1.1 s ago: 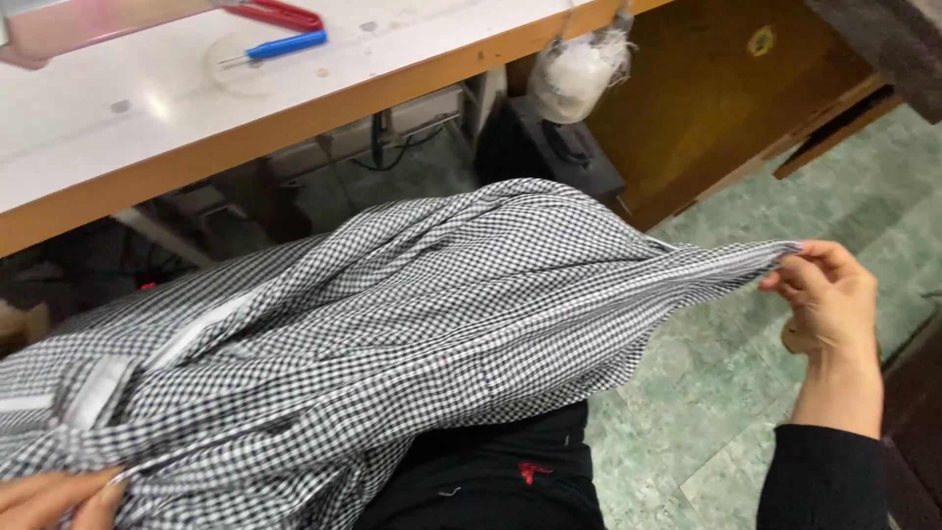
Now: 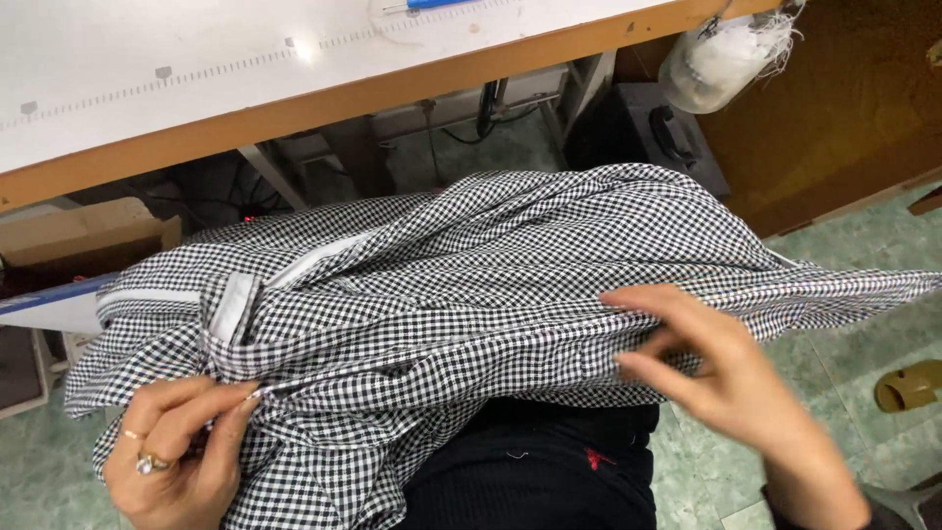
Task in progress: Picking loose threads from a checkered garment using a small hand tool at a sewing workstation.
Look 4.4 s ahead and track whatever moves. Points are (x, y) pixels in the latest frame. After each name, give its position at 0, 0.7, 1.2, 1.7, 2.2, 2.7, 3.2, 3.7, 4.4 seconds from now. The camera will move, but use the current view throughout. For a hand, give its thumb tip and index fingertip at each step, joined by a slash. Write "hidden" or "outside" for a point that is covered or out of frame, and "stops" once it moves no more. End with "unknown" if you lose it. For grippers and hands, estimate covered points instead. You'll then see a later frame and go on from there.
left hand: (252, 389)/(238, 386) (260, 404)/(251, 406) (260, 409)/(250, 406) (261, 406)/(249, 409) stops
right hand: (623, 365)/(608, 303) (606, 371)/(607, 366) (634, 368)/(619, 372) (560, 355)/(546, 307) (566, 340)/(575, 354) (594, 320)/(581, 311) (603, 367)/(604, 351) (566, 332)/(547, 304) (589, 349)/(581, 351)

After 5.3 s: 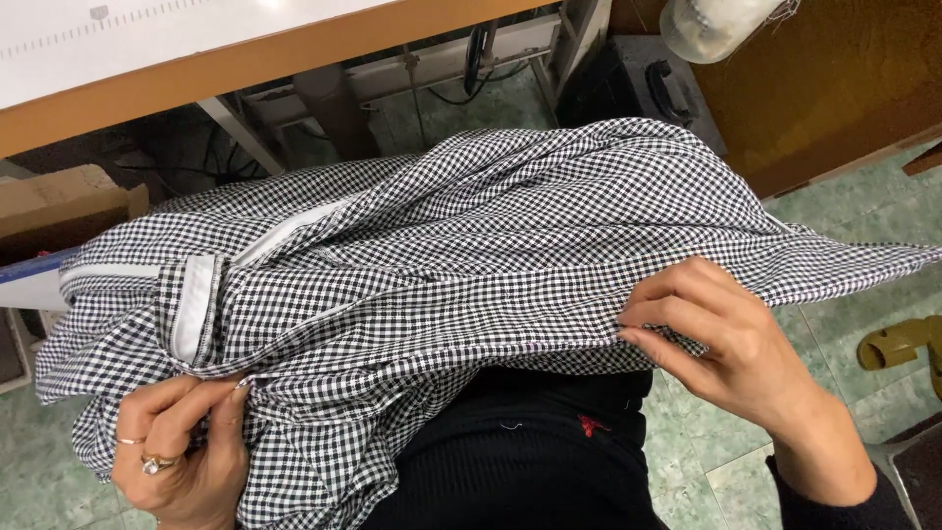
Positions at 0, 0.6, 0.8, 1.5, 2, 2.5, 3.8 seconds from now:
right hand: (622, 338)/(626, 327) (596, 356)/(603, 337) (598, 352)/(601, 334) (600, 347)/(600, 334) (601, 344)/(600, 332) stops

